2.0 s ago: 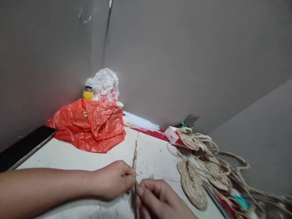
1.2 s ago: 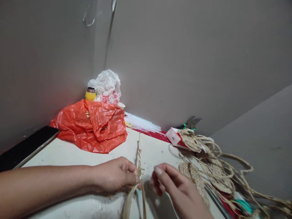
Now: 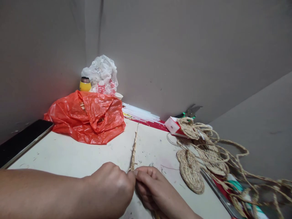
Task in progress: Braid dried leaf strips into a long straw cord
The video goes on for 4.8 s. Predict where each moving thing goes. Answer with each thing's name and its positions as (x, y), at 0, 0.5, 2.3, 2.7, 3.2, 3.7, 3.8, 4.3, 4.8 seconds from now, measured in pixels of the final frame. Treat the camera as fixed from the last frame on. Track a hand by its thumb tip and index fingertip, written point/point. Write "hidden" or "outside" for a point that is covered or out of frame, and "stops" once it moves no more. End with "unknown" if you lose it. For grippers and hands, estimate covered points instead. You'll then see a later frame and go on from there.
braided straw cord: (133, 159) (136, 152) (137, 159) (137, 159) (134, 158) stops
left hand: (119, 195)/(120, 197) (134, 177)/(137, 178) (143, 177)/(138, 185) (142, 179)/(137, 186) (126, 182)/(123, 191) (125, 196)/(125, 204) (132, 160)/(132, 162) (134, 174)/(129, 187) (134, 177)/(128, 185)
right hand: (131, 171)/(144, 189) (135, 169)/(138, 182) (146, 170)/(155, 190) (136, 169)/(137, 186) (133, 170)/(139, 191) (132, 175)/(131, 187) (132, 174)/(130, 186) (128, 179)/(130, 194) (125, 185)/(135, 196)

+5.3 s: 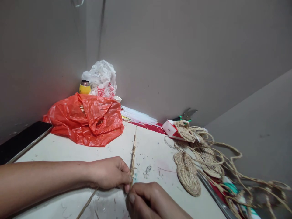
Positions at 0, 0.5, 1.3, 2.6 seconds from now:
braided straw cord: (133, 163) (134, 163) (131, 160) (131, 155)
left hand: (132, 181)/(128, 191) (133, 186)/(128, 186) (124, 182)/(119, 186) (124, 180)/(124, 180)
right hand: (128, 195)/(138, 215) (143, 168)/(151, 189) (129, 178)/(138, 197) (129, 178)/(133, 197)

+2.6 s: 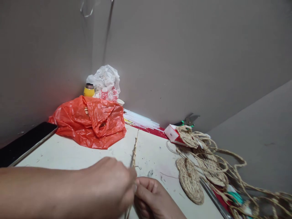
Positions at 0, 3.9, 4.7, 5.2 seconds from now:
braided straw cord: (134, 158) (140, 173) stops
wide dried corn husk: hidden hidden (80, 123) (79, 116)
right hand: (132, 182)/(135, 201) (132, 192)/(134, 198) (131, 189)/(135, 198) (131, 188)/(135, 198)

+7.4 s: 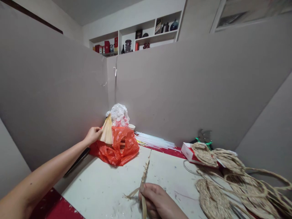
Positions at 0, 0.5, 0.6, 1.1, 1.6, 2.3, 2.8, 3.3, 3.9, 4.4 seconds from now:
wide dried corn husk: (107, 131) (110, 140) (111, 140) (114, 137) (111, 129) (115, 136) (116, 137) (135, 187) (138, 188) (137, 193)
left hand: (102, 132)/(102, 135) (105, 133)/(103, 133) (108, 136)/(106, 137) (108, 146)/(107, 147) (104, 128)/(105, 128) (107, 136)/(107, 136) (115, 136)/(110, 138) (136, 179)/(132, 180) (135, 178)/(135, 181) (142, 184)/(147, 180)
right hand: (138, 184)/(144, 197) (138, 185)/(143, 197) (138, 185)/(143, 197) (137, 185)/(144, 196) (137, 186)/(143, 198) (137, 185)/(143, 197) (138, 185)/(144, 195) (139, 183)/(147, 193) (141, 182)/(151, 194) (143, 179)/(145, 185)

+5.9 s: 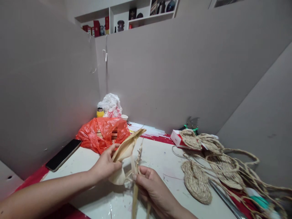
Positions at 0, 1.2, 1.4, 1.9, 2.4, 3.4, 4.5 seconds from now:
wide dried corn husk: (124, 155) (102, 129) stops
narrow corn husk strip: (134, 167) (134, 187) (134, 187) (122, 162) (126, 177) (101, 184) (127, 173)
left hand: (122, 166)/(125, 147) (126, 173)/(137, 169) (129, 177)/(137, 177) (120, 164)/(120, 164) (123, 182)/(124, 179) (127, 160)/(124, 164) (127, 168)/(129, 172)
right hand: (130, 174)/(133, 179) (129, 179)/(134, 181) (129, 179)/(133, 181) (128, 175)/(133, 183) (131, 170)/(133, 183) (128, 175)/(131, 185) (131, 172)/(136, 189)

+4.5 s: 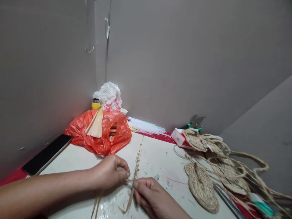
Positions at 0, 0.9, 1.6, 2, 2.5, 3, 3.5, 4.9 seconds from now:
narrow corn husk strip: (128, 181) (130, 182) (115, 193) (107, 200) hidden hidden hidden hidden
left hand: (128, 173)/(129, 178) (133, 179)/(136, 182) (131, 188)/(134, 197) (129, 177)/(133, 176) (129, 182)/(133, 188) (142, 192)/(141, 189) (133, 195)/(137, 180) (134, 188)/(133, 197)
right hand: (132, 179)/(139, 201) (134, 176)/(134, 194) (134, 179)/(135, 196) (133, 179)/(134, 197) (133, 180)/(135, 199) (133, 180)/(140, 198) (132, 182)/(136, 196) (134, 193)/(139, 207)

